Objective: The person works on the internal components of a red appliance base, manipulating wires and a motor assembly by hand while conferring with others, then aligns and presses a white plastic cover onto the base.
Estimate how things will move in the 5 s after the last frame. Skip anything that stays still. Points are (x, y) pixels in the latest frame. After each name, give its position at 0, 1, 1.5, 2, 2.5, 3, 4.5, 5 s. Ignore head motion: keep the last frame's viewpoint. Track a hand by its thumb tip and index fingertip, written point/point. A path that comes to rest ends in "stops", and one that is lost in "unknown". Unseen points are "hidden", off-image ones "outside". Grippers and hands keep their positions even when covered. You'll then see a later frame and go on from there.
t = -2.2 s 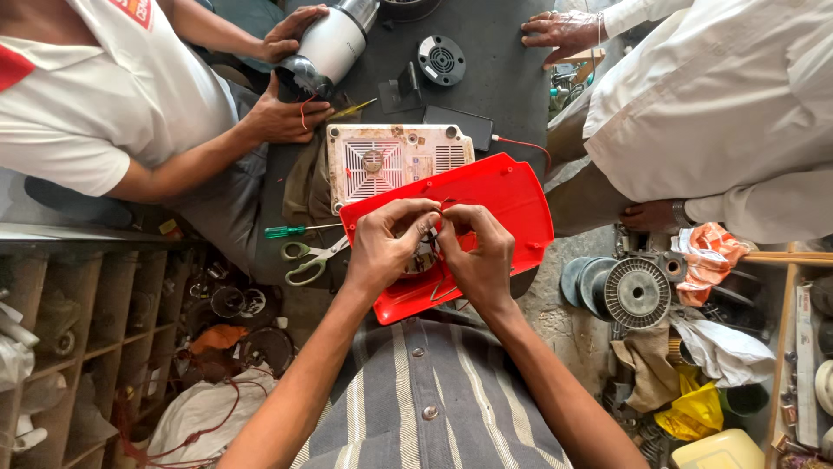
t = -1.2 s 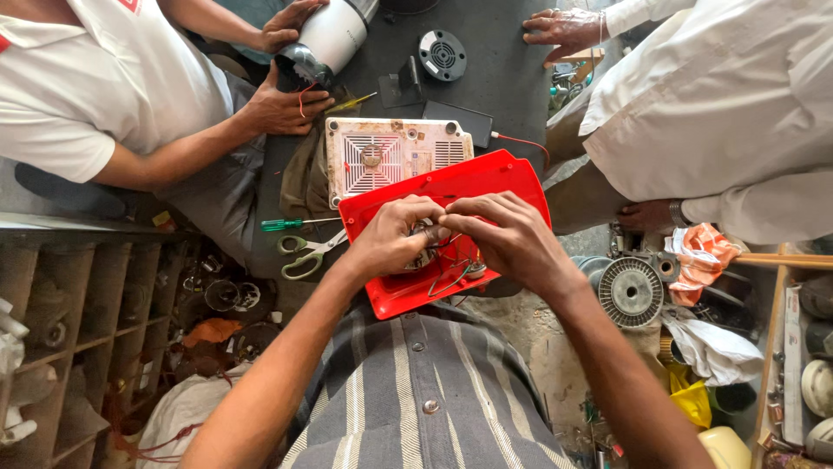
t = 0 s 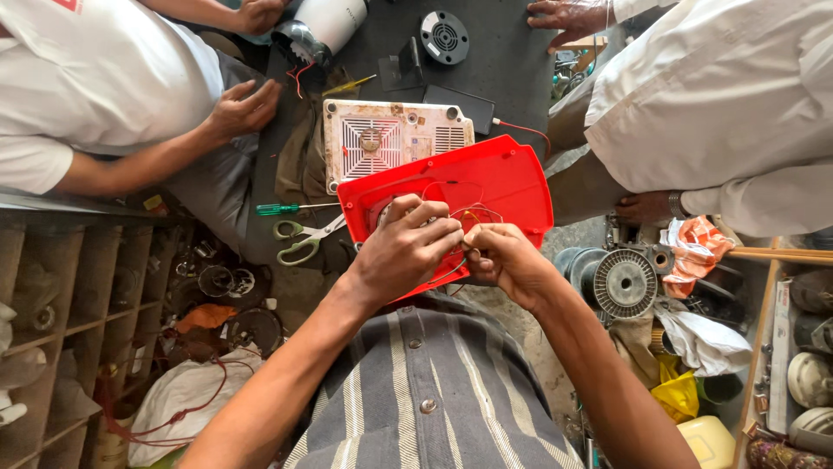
right hand: (468, 235)/(471, 242) (469, 249)/(464, 243) (462, 230)/(466, 250) (464, 250)/(463, 233) (465, 254)/(463, 238) (455, 250)/(453, 246) (459, 260)/(461, 244) (460, 240)/(462, 233)

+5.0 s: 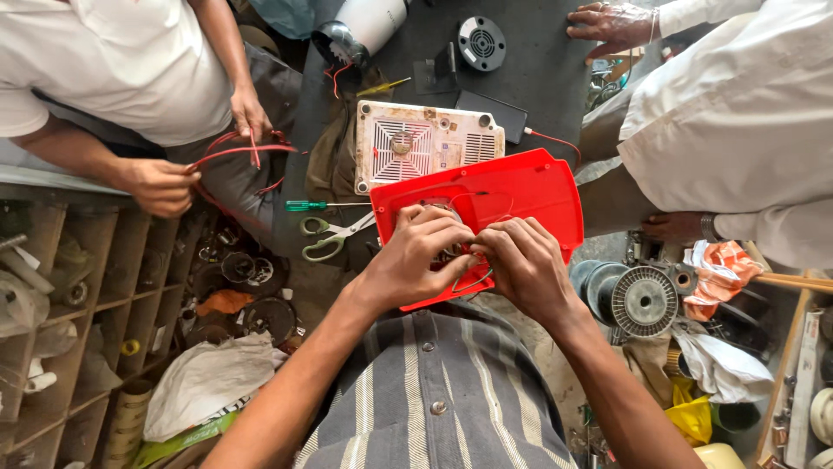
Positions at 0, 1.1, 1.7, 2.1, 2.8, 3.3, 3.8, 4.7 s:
bunch of thin colored motor wires: (479, 245) (465, 250) (464, 232) (471, 233) (475, 244) (470, 245) (472, 239) (467, 237)
left hand: (470, 265)/(469, 245) (459, 250)/(463, 240) (451, 215)/(462, 201) (463, 233)/(472, 196) (463, 233)/(474, 196) (456, 238)/(464, 191) (459, 218)/(463, 193) (452, 222)/(455, 202)
right hand: (480, 247)/(482, 240) (471, 236)/(484, 243) (462, 234)/(475, 214) (468, 221)/(484, 191) (487, 207)/(481, 203) (471, 227)/(471, 213) (472, 227)/(478, 195) (465, 226)/(478, 205)

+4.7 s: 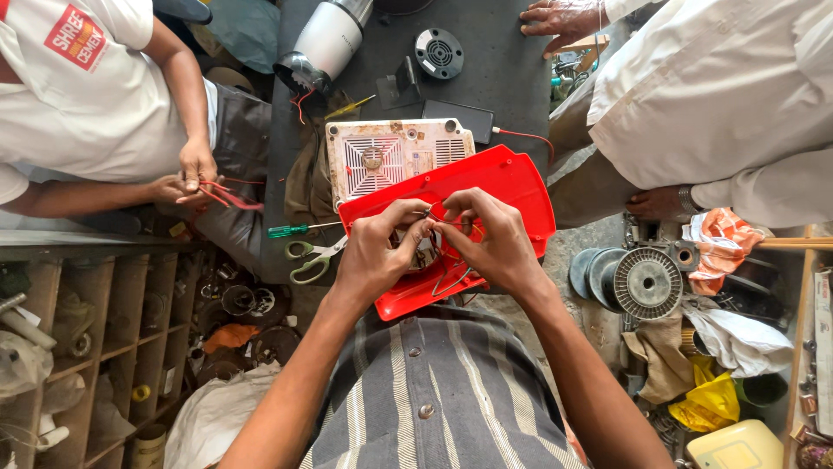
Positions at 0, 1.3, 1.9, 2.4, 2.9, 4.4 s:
red plastic appliance base with motor: (446, 228) (444, 220) (445, 199) (449, 183) (430, 184) (453, 198)
bunch of thin colored motor wires: (442, 237) (460, 230) (458, 227) (468, 203) (441, 223) (484, 210)
left hand: (425, 224)/(426, 205) (422, 251)/(424, 247) (429, 219)/(430, 217) (437, 225)/(435, 217) (428, 234)/(427, 224) (431, 228)/(427, 203)
right hand: (439, 227)/(449, 204) (446, 259)/(435, 242) (450, 214)/(451, 185) (392, 129)/(385, 119) (380, 139)/(384, 143) (449, 246)/(444, 238)

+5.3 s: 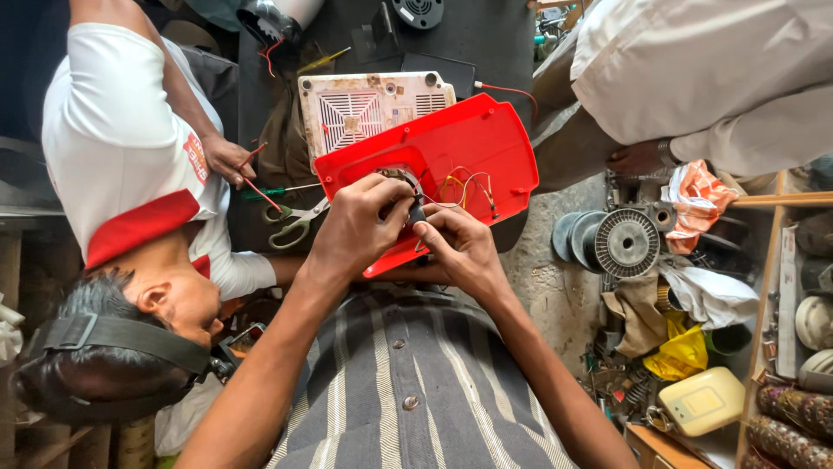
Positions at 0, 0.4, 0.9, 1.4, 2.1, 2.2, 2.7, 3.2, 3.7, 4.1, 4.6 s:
black electrical tape roll: (416, 212) (439, 219) (415, 190) (419, 186) (422, 182) (420, 175) (417, 182) (416, 192) (409, 157) (415, 173) (414, 185)
bunch of thin colored motor wires: (458, 193) (458, 188) (448, 180) (449, 181) (450, 183) (454, 179) (453, 176) (451, 178) (447, 180) (446, 170) (449, 173)
left hand: (408, 204)/(410, 193) (409, 219)/(424, 206) (412, 213)/(414, 201) (410, 206)/(408, 194) (407, 180)/(405, 176) (408, 171)/(404, 171) (413, 175)/(410, 171) (407, 169)/(410, 166) (399, 186)/(404, 181) (399, 194)/(395, 177) (402, 189)/(401, 184)
right hand: (420, 231)/(418, 229) (455, 220)/(438, 218) (434, 227)/(428, 196) (426, 211)/(413, 186) (429, 196)/(438, 182) (428, 191)/(437, 171) (415, 192)/(420, 182) (418, 223)/(415, 192) (412, 201)/(412, 158) (415, 196)/(425, 184) (418, 205)/(424, 188)

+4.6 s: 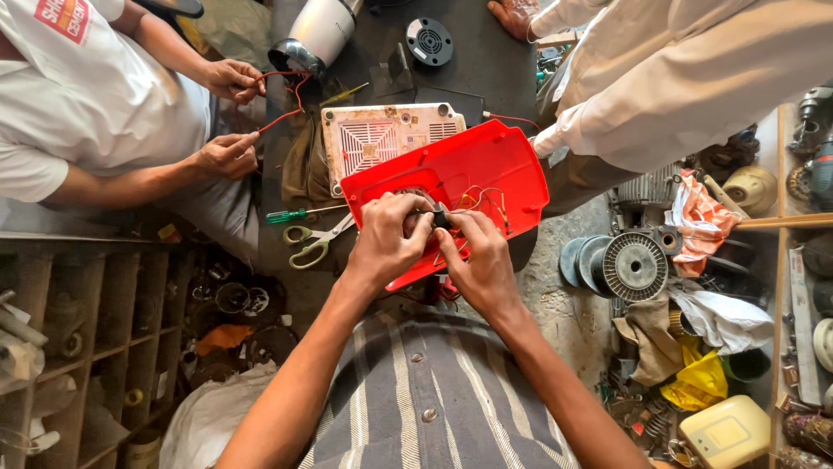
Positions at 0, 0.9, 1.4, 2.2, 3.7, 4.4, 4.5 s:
black electrical tape roll: (441, 215) (445, 200) (446, 198) (444, 201) (446, 208) (434, 225) (433, 229)
left hand: (430, 219)/(428, 214) (428, 219)/(430, 213) (436, 215)/(438, 195) (439, 217)/(437, 202) (434, 221)/(430, 205) (424, 214)/(418, 214) (423, 214)/(419, 214)
right hand: (445, 233)/(451, 218) (447, 230)/(448, 199) (447, 215)/(464, 201) (450, 218)/(455, 208) (452, 226)/(466, 212) (432, 241)/(440, 234) (434, 245)/(441, 246)

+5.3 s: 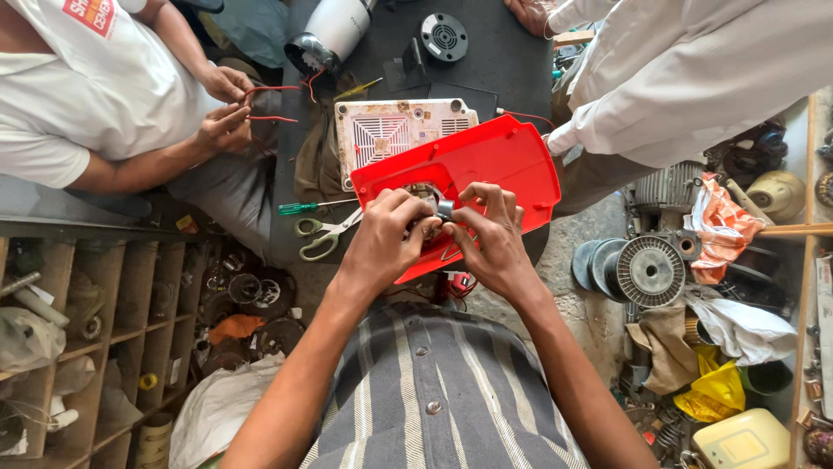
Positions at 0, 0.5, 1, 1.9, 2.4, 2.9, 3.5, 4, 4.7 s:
black electrical tape roll: (444, 210) (442, 225) (446, 227) (442, 205) (444, 211) (448, 231) (455, 193) (445, 214) (444, 233)
left hand: (432, 223)/(429, 212) (430, 217)/(429, 209) (435, 216)/(434, 211) (427, 217)/(427, 207) (436, 213)/(437, 198) (439, 208)/(438, 203) (434, 212)/(437, 202) (431, 213)/(441, 196) (439, 211)/(434, 209)
right hand: (449, 233)/(453, 222) (452, 239)/(461, 226) (447, 241)/(452, 237) (438, 233)/(454, 212) (444, 227)/(448, 219) (454, 238)/(445, 239) (456, 228)/(457, 195) (455, 230)/(460, 201) (454, 237)/(445, 225)

